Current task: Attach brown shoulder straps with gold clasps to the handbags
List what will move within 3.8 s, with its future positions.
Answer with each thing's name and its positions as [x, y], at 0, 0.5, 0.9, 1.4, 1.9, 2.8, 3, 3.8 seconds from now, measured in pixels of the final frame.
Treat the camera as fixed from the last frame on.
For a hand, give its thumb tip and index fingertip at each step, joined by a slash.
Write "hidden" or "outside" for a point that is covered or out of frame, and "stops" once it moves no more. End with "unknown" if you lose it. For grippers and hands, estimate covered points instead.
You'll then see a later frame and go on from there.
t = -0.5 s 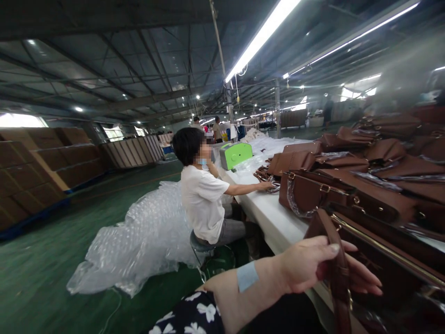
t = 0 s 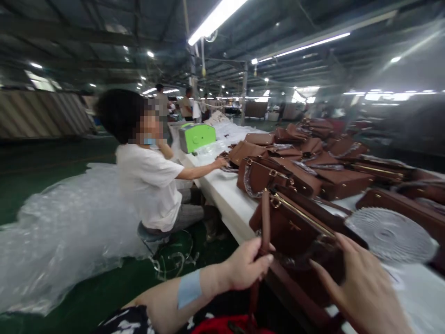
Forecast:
brown handbag with gold dragonfly emblem: [299, 237] [292, 228] [299, 230] stops
brown shoulder strap with gold clasps: [263, 250] [268, 274] [272, 298] [294, 282] [294, 282] [286, 277] [269, 261] [238, 231]
right hand: [314, 259]/[332, 236] [335, 247]/[338, 223] [405, 322]/[415, 315] [400, 321]/[412, 313] [402, 321]/[413, 314] [290, 298]/[285, 275] unknown

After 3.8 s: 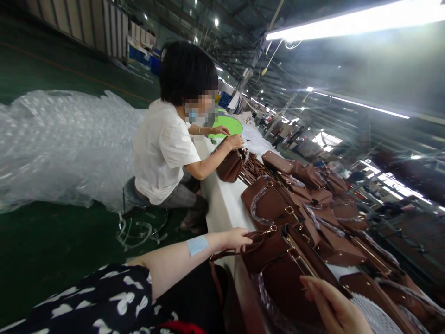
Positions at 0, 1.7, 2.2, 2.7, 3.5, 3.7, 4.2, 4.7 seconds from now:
brown handbag with gold dragonfly emblem: [289, 283] [289, 283] [298, 289] [295, 280] [283, 271] [286, 274] [284, 268] [286, 267]
brown shoulder strap with gold clasps: [233, 252] [315, 264] [343, 259] [315, 255] [283, 231] [288, 245] [290, 244] [301, 250]
left hand: [252, 244]/[253, 245] [279, 217]/[283, 223] [283, 236]/[286, 234] [277, 224]/[277, 226] [273, 226]/[281, 225] [274, 226]/[282, 230] [274, 232]/[275, 230] [274, 227]/[279, 226]

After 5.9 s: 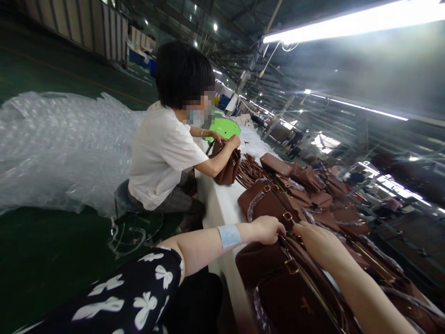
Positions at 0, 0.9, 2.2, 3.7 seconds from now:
brown handbag with gold dragonfly emblem: [289, 289] [286, 281] [274, 272] [278, 275]
brown shoulder strap with gold clasps: [306, 269] [299, 267] [284, 247] [285, 250]
left hand: [276, 236]/[284, 237] [275, 236]/[281, 235] [277, 239]/[280, 235] [274, 227]/[272, 229]
right hand: [299, 235]/[296, 239] [290, 234]/[286, 236] [282, 240]/[282, 241] [281, 229]/[277, 234]

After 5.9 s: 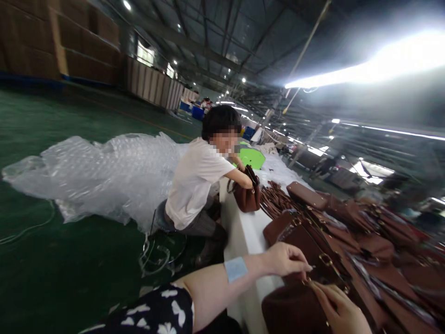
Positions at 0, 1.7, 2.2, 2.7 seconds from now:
left hand: [316, 273]/[309, 274] [313, 291]/[312, 292] [296, 280]/[296, 273] outside

